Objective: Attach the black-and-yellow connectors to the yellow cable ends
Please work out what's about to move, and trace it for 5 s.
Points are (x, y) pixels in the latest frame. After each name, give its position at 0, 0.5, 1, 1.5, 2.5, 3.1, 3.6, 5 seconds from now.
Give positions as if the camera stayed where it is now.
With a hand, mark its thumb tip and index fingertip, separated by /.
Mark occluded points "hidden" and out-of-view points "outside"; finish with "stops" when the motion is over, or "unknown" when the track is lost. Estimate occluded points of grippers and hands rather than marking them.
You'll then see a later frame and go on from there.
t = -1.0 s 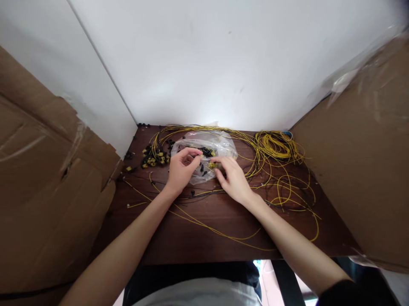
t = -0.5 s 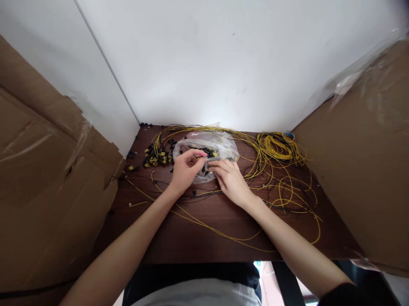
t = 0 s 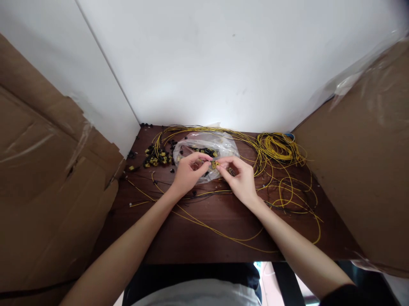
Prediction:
left hand: (211, 164)/(212, 161) (214, 167)/(213, 159) (213, 167)/(212, 161) (215, 169)/(213, 165) (214, 167)/(214, 162) (214, 168)/(213, 166) (211, 168)/(213, 164) (196, 157)/(200, 158)
right hand: (219, 167)/(216, 165) (218, 166)/(217, 165) (217, 166)/(215, 167) (218, 166)/(215, 166) (219, 165)/(217, 165) (217, 166)/(215, 167) (214, 165)/(213, 166) (212, 173)/(209, 174)

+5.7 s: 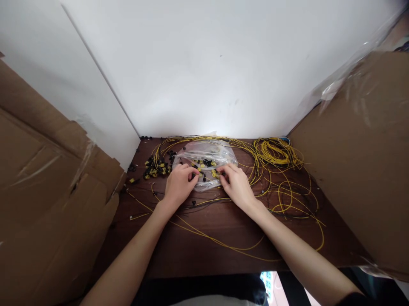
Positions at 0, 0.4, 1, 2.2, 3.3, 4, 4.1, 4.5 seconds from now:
left hand: (198, 175)/(199, 176) (198, 175)/(199, 176) (198, 174)/(200, 176) (201, 172)/(204, 168) (210, 177)/(211, 174) stops

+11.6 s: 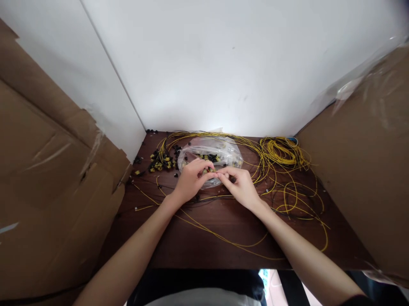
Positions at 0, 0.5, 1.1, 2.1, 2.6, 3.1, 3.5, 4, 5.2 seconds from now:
thin black cable: (257, 197) (261, 195) (314, 72) (277, 105) (247, 134) (253, 122) (254, 135) (250, 138) hidden
left hand: (217, 174)/(215, 172) (211, 172)/(209, 176) (160, 141)/(163, 149) (137, 139)/(145, 146) (144, 142)/(147, 145) (158, 141)/(160, 146) (163, 142)/(164, 146) (164, 146)/(161, 148) (168, 150)/(172, 146)
right hand: (218, 174)/(215, 177) (216, 175)/(214, 181) outside (318, 86)/(304, 88) (268, 134)/(266, 132) (260, 145)/(259, 158) (270, 140)/(269, 149) (263, 147)/(270, 139) (180, 224)/(185, 204)

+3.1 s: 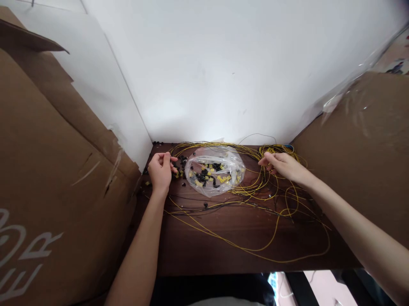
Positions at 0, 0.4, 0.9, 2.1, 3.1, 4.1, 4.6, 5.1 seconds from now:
thin black cable: (254, 134) (256, 145) (252, 148) hidden hidden hidden hidden hidden
thin black cable: (247, 203) (247, 203) (247, 203) (247, 203) (250, 206) (254, 207) stops
left hand: (169, 152)/(171, 157) (174, 153)/(174, 157) (174, 157)/(171, 159) (178, 160)/(181, 156) (176, 158)/(179, 155) (209, 179)/(210, 172) (208, 175)/(209, 164) (208, 170)/(209, 171)
right hand: (261, 154)/(261, 165) (270, 149)/(270, 157) (264, 156)/(270, 148) (193, 230)/(196, 211) (203, 200)/(203, 204) (217, 181)/(217, 185) stops

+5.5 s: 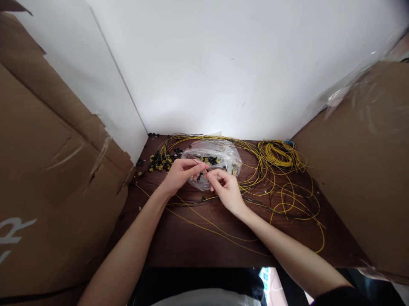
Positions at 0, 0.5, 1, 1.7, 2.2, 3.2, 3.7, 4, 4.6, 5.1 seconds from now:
thin black cable: (249, 201) (250, 201) (251, 201) (251, 200) (250, 199) (250, 198) (222, 172) (239, 164) (237, 147) (218, 168)
left hand: (206, 167)/(208, 169) (197, 155)/(202, 159) (197, 159)/(191, 169) (203, 163)/(203, 168) (188, 149)/(188, 158) (192, 150)/(189, 163) (190, 159)/(185, 162) (186, 161)/(181, 168) (194, 159)/(190, 166) (189, 158)/(190, 152)
right hand: (208, 175)/(205, 181) (207, 176)/(205, 184) (208, 175)/(213, 189) (214, 170)/(213, 185) (209, 176)/(211, 187) (209, 174)/(209, 188) (220, 170)/(230, 183) (252, 161)/(256, 178) (260, 146)/(256, 148) (214, 172)/(212, 178)

